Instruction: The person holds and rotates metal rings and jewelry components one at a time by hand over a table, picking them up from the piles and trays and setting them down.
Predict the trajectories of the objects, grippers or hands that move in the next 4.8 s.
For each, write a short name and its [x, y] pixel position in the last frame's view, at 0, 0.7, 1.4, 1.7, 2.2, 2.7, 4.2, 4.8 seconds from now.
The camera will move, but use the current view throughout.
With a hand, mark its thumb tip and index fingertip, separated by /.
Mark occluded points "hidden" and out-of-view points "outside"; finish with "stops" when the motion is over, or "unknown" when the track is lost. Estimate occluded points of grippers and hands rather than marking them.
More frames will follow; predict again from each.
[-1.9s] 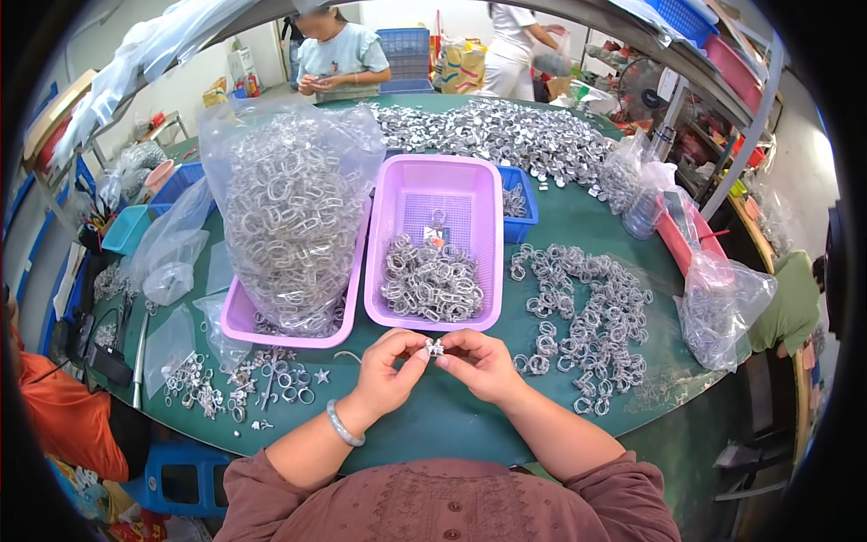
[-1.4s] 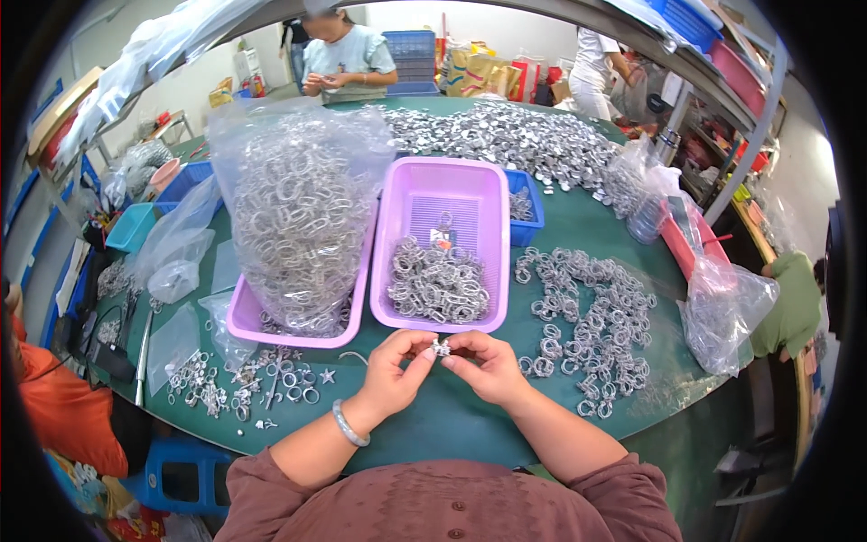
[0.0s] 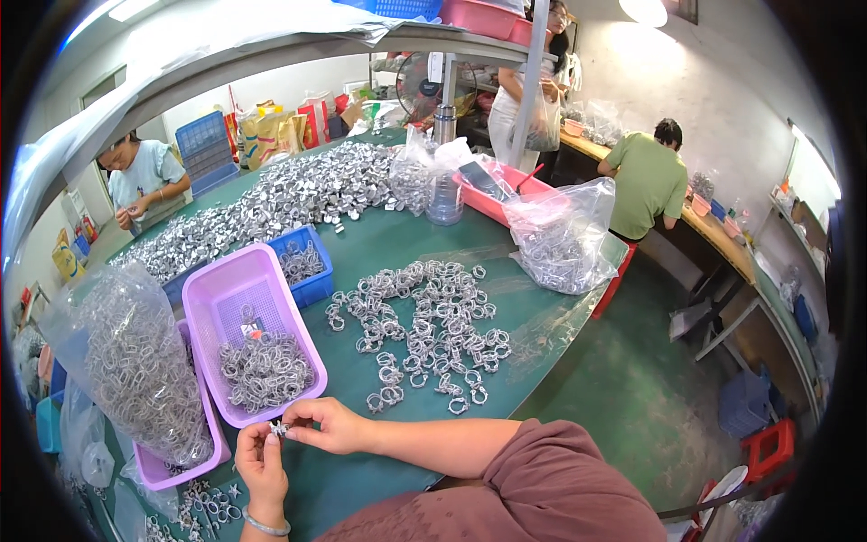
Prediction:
silver ring with ornament: [278, 430] [282, 430] [301, 420] [303, 423] [297, 425] stops
left hand: [271, 436]/[269, 426] [283, 440]/[272, 429] [302, 433]/[287, 415] [301, 436]/[290, 421] [302, 439]/[285, 427] [300, 439]/[284, 434] [299, 437]/[284, 437] [297, 436]/[279, 422]
right hand: [290, 434]/[288, 427] [292, 440]/[281, 421] [313, 430]/[298, 410] [315, 431]/[300, 412] [312, 433]/[290, 413] stops

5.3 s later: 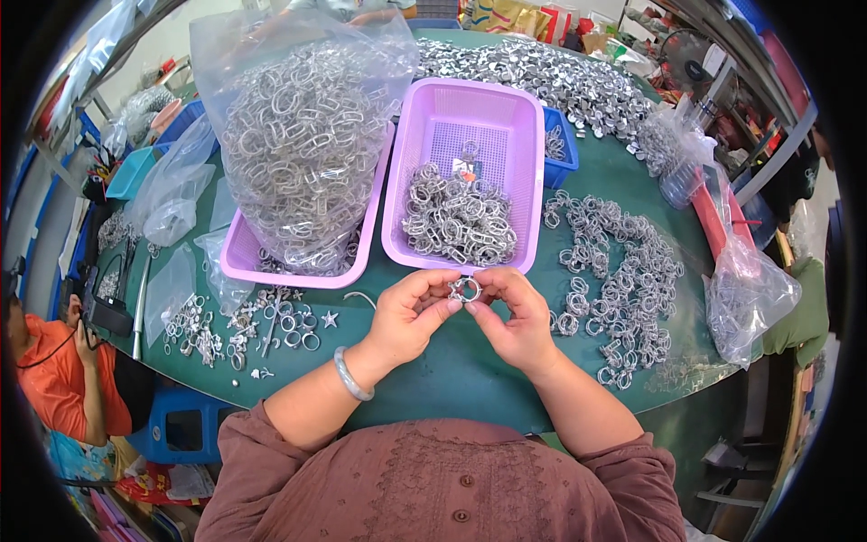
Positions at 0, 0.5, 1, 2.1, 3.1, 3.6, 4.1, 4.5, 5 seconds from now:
silver ring with ornament: [466, 290] [465, 288] [464, 287] [462, 289] [458, 290] [446, 278] [442, 277] stops
left hand: [455, 305]/[458, 274] [451, 303]/[456, 272] [453, 303]/[454, 276] [452, 302]/[458, 273] [455, 306]/[462, 273] [433, 282]/[459, 261] [423, 277]/[458, 261] stops

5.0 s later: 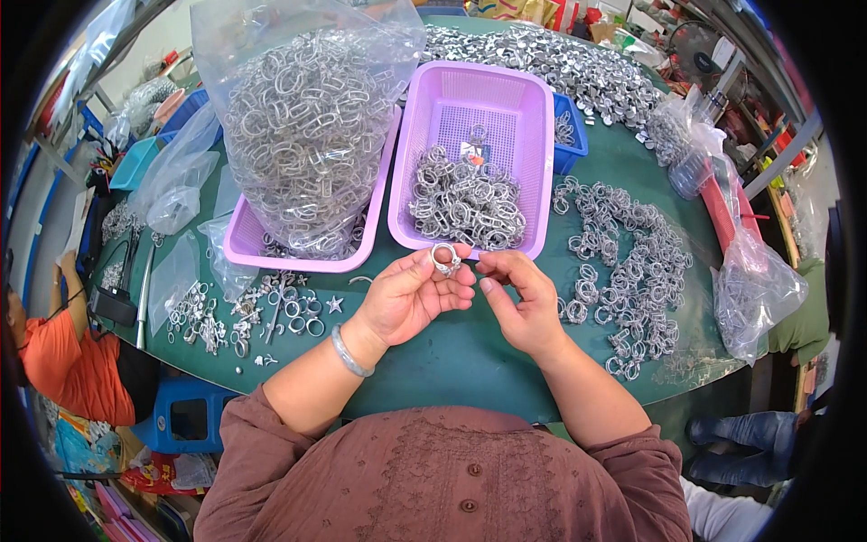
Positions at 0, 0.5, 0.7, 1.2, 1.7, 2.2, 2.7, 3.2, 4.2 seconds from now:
silver ring with ornament: [446, 259] [443, 258] [443, 258] [463, 278] [474, 275] [471, 278] [465, 283] [449, 263] hidden
left hand: [426, 256]/[463, 249] [421, 248]/[462, 250] [422, 247]/[461, 252] [463, 286]/[470, 267] [466, 299]/[472, 261] [467, 299]/[465, 266] [471, 299]/[459, 272] [458, 275]/[438, 249] [468, 331]/[471, 300]
right hand: [486, 281]/[485, 257] [485, 283]/[485, 259] [485, 283]/[485, 259] [475, 293]/[471, 265] [488, 283]/[482, 260] [482, 288]/[471, 266] [476, 291]/[453, 275] [463, 310]/[447, 283] outside

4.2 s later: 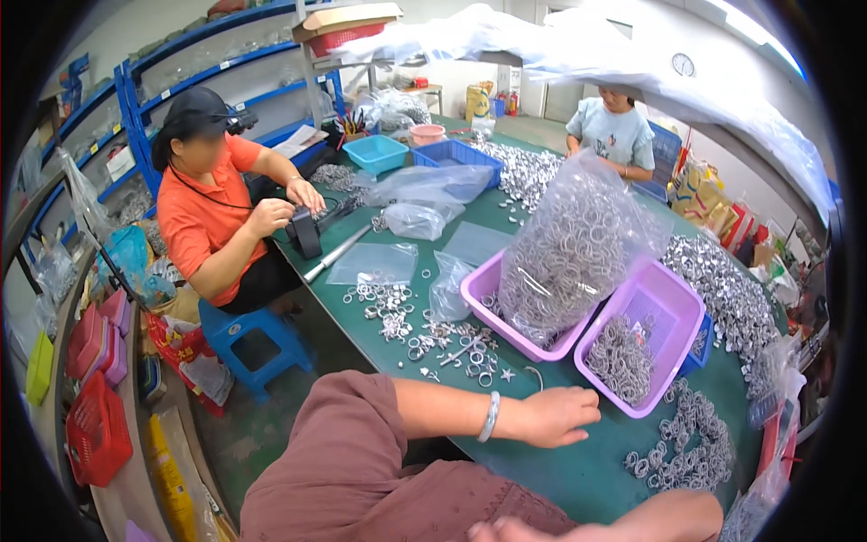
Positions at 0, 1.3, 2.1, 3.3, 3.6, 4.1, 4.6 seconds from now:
left hand: [579, 437]/[593, 419] [500, 444]/[515, 426] [491, 453]/[501, 438] [501, 457]/[517, 443] [501, 458]/[517, 442] [529, 465]/[562, 414] [537, 450]/[577, 377]
right hand: outside [591, 541]/outside [620, 493]/[610, 488] [628, 483]/[619, 475] [627, 480]/[620, 473] [611, 480]/[613, 475] [607, 460]/[626, 453]

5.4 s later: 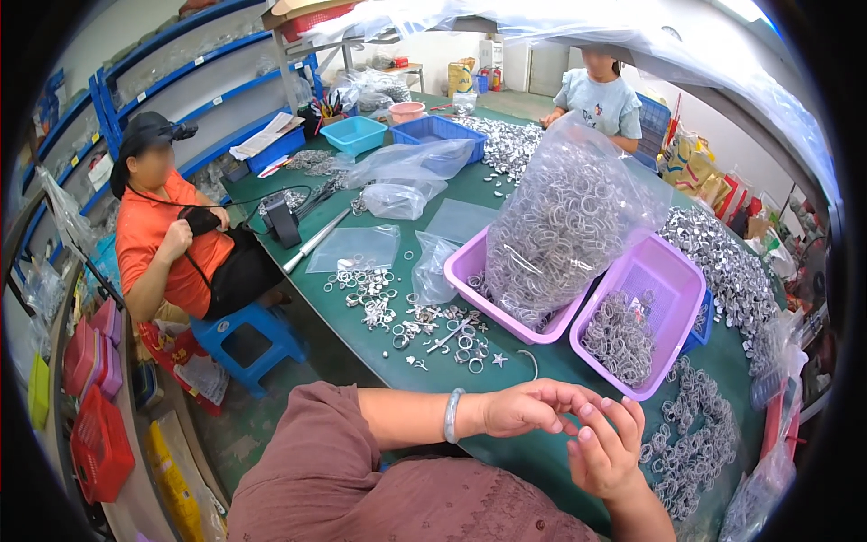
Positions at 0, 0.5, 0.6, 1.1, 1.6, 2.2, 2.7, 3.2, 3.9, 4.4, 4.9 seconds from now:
silver ring with ornament: hidden hidden hidden hidden hidden hidden hidden hidden hidden [710, 422] [614, 381]
left hand: [552, 430]/[595, 413] [555, 437]/[592, 426] [557, 439]/[592, 429] [559, 445]/[593, 436] [527, 440]/[551, 428] [515, 435]/[534, 424] [529, 437]/[547, 427] [541, 432]/[559, 425] [582, 433]/[598, 431] [579, 425]/[590, 424] [589, 404]/[603, 378]
right hand: [577, 440]/[580, 429] [579, 450]/[582, 437] [582, 453]/[587, 437] [584, 455]/[589, 443] [604, 450]/[613, 429] [629, 444]/[642, 419] [667, 441]/[685, 415] [688, 441]/[707, 415] [685, 423]/[688, 415] [707, 424]/[710, 425] [626, 383]/[622, 383]

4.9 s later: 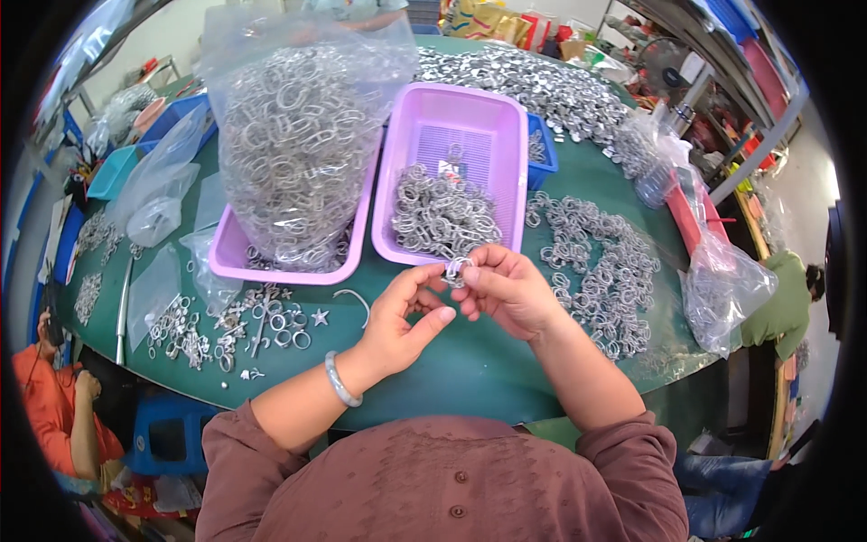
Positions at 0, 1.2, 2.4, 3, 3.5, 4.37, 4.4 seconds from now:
silver ring with ornament: [457, 271] [439, 283] [438, 283] [436, 283] [438, 288] [440, 281] [440, 280]
left hand: [444, 310]/[443, 272] [433, 294]/[433, 270] [426, 294]/[438, 268] [427, 295]/[435, 264] [433, 300]/[428, 280] [432, 299]/[431, 270] [432, 297]/[431, 268]
right hand: [473, 267]/[470, 267] [449, 290]/[436, 283] [446, 294]/[435, 272] [444, 297]/[436, 275] [447, 298]/[447, 275] unknown

